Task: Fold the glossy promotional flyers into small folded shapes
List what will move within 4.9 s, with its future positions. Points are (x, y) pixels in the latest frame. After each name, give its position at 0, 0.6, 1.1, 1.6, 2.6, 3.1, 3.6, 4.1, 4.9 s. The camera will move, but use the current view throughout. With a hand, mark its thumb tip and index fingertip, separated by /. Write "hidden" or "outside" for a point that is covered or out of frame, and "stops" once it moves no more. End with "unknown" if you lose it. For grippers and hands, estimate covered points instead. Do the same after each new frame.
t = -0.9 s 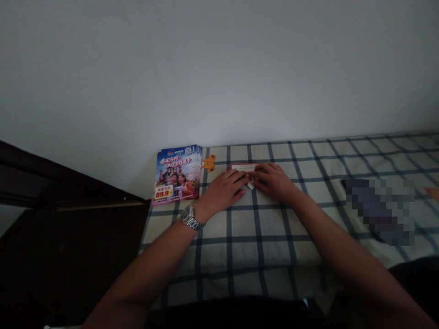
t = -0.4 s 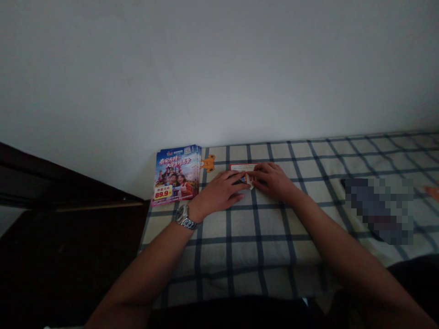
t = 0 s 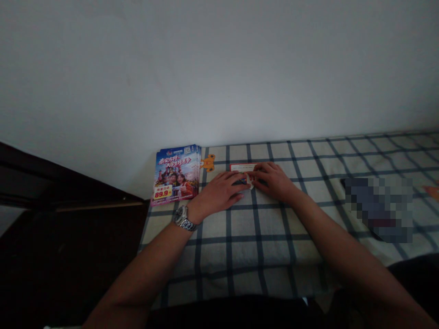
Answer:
left hand: (243, 196)/(251, 187) (242, 201)/(252, 191) (242, 200)/(252, 192) (241, 198)/(251, 189) (227, 181)/(237, 176) (226, 178)/(234, 175) (230, 178)/(235, 174) (232, 177)/(233, 173) (244, 195)/(252, 187)

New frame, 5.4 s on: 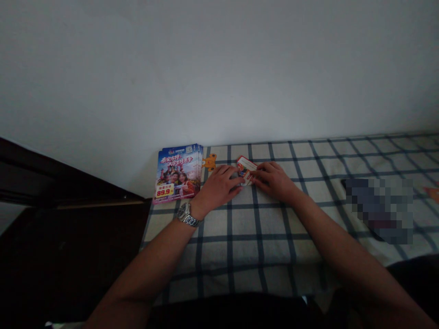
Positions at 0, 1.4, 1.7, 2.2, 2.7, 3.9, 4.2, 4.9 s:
partly folded glossy flyer: (247, 171) (244, 179) (243, 179) (243, 180) (244, 182) (245, 182) (245, 182) (248, 177)
right hand: (254, 181)/(250, 174) (253, 185)/(248, 182) (252, 186)/(247, 182) (252, 190)/(248, 186) (253, 185)/(250, 186) (250, 182)/(246, 180) (253, 180)/(247, 176) (252, 184)/(246, 179)

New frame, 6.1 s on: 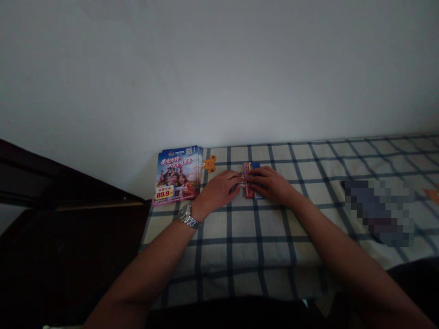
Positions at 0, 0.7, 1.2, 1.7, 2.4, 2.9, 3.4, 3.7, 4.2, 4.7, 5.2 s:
right hand: (252, 187)/(245, 181) (253, 186)/(246, 182) (253, 186)/(247, 182) (256, 184)/(249, 183) (256, 183)/(250, 183) (255, 184)/(249, 184) (254, 179)/(251, 178) (253, 178)/(251, 178) (253, 181)/(252, 180) (253, 188)/(250, 182) (253, 200)/(248, 181)

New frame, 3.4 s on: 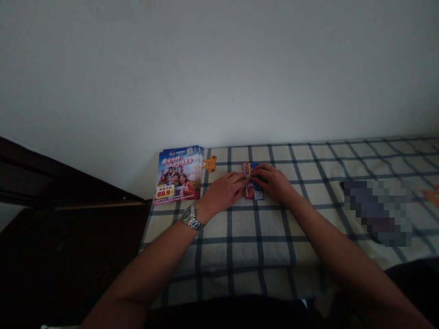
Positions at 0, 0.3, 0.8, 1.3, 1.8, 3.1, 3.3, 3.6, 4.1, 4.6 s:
right hand: (254, 179)/(251, 178) (253, 178)/(251, 178) (253, 181)/(252, 180) (253, 188)/(250, 182) (253, 200)/(249, 182) (253, 175)/(252, 177) (252, 172)/(252, 175) (252, 170)/(252, 173) (250, 163)/(250, 165) (251, 162)/(250, 164)

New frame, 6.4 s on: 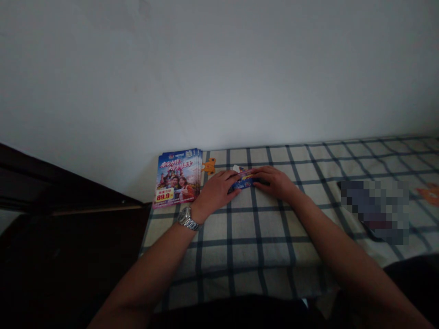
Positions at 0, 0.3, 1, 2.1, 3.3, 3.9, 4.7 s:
left hand: (240, 190)/(243, 177) (239, 186)/(243, 177) (239, 192)/(240, 178) (233, 178)/(234, 174) (243, 194)/(248, 189) (243, 197)/(250, 189) (238, 187)/(241, 174)
right hand: (255, 184)/(249, 179) (254, 187)/(248, 179) (256, 183)/(250, 181) (262, 174)/(259, 172) (258, 177)/(254, 167) (258, 178)/(252, 175) (251, 192)/(245, 189)

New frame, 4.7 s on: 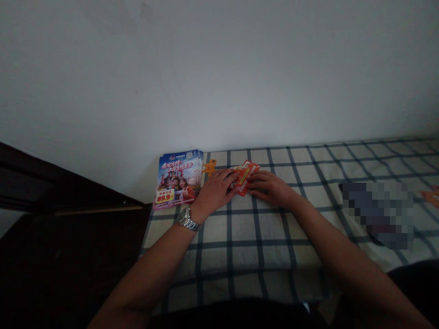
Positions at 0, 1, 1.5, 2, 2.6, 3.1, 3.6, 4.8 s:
left hand: (239, 189)/(241, 176) (239, 188)/(245, 181) (240, 187)/(242, 182) (240, 187)/(244, 184) (241, 190)/(248, 184) (243, 192)/(248, 182) (245, 192)/(247, 185) (243, 191)/(246, 188)
right hand: (252, 194)/(246, 190) (253, 191)/(247, 185) (253, 185)/(249, 183) (251, 183)/(249, 182) (251, 184)/(249, 183) (251, 184)/(247, 182) (252, 186)/(247, 185) (252, 189)/(246, 187)

